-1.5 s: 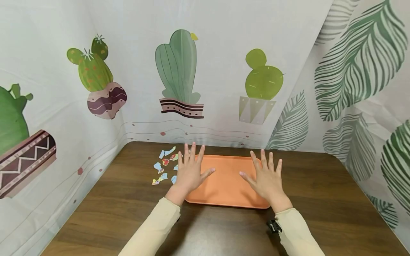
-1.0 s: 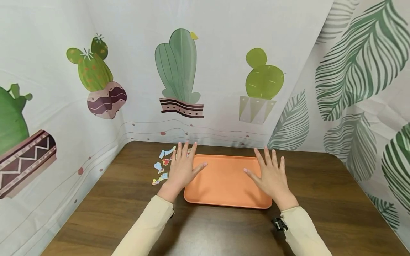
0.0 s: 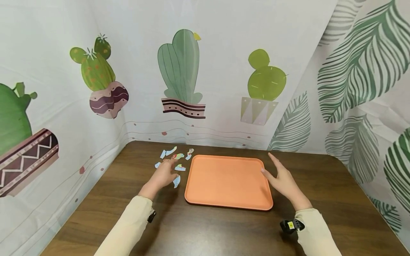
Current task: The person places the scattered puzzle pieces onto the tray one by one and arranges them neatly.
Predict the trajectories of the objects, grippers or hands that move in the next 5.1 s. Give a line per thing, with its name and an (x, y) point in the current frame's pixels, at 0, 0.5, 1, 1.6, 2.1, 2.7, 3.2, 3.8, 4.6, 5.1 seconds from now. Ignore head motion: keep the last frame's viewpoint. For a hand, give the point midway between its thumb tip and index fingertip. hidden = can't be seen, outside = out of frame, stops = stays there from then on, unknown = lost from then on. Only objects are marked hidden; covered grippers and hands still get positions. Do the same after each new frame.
light blue puzzle piece: (177, 181) (177, 181) (177, 180) (177, 180) (178, 179) (187, 170) (205, 161) (224, 153) (241, 150) (253, 155)
left hand: (178, 168) (175, 176) (176, 180) (176, 181) (178, 179) (187, 169) (205, 160) (223, 152) (241, 149) (252, 154)
right hand: (267, 161) (269, 165) (270, 168) (268, 173) (267, 177) stops

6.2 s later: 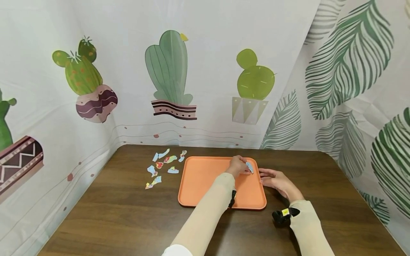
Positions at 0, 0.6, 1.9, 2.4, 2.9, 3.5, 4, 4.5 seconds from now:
left hand: (249, 166) (248, 164) (221, 144) (199, 141) (183, 148) (175, 161) (172, 165) (173, 169)

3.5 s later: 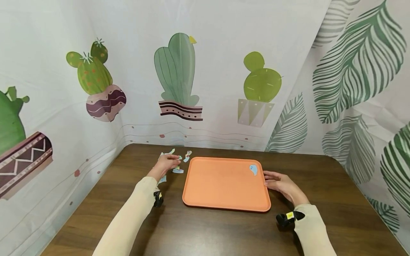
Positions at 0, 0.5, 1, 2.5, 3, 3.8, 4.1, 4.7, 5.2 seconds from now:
blue puzzle piece with yellow bump: (178, 171) (178, 171) (180, 170) (185, 164) (197, 161) (219, 159) (226, 159) (238, 165) (242, 166)
left hand: (180, 160) (178, 164) (178, 169) (182, 163) (195, 159) (219, 158) (226, 159) (238, 164) (242, 166)

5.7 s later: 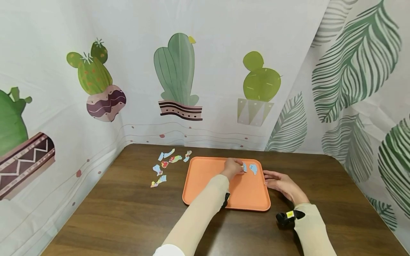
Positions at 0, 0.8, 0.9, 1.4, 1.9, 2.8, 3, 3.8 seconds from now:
left hand: (245, 167) (244, 167) (244, 168) (240, 164) (228, 159) (173, 164) (165, 167) (157, 178)

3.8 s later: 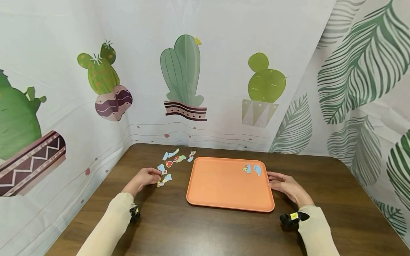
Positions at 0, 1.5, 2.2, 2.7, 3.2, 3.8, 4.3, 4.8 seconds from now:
long blue and yellow puzzle piece: (165, 180) (167, 179) (170, 175) (192, 163) (212, 161) (229, 162) (235, 165) (235, 166)
left hand: (161, 177) (166, 180) (171, 174) (192, 162) (212, 159) (230, 161) (235, 164) (236, 166)

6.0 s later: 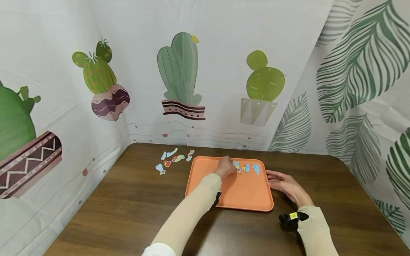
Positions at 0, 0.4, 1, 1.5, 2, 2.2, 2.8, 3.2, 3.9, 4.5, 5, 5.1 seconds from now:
blue puzzle piece with pink tip: (160, 168) (160, 168) (160, 168) (160, 168) (160, 168) (160, 169) (161, 167) (162, 166) (178, 157) (200, 155) (213, 159) (215, 159)
left hand: (236, 167) (231, 162) (199, 153) (171, 157) (160, 164) (159, 166) (162, 169) (163, 167) (178, 157) (200, 154) (212, 157) (215, 158)

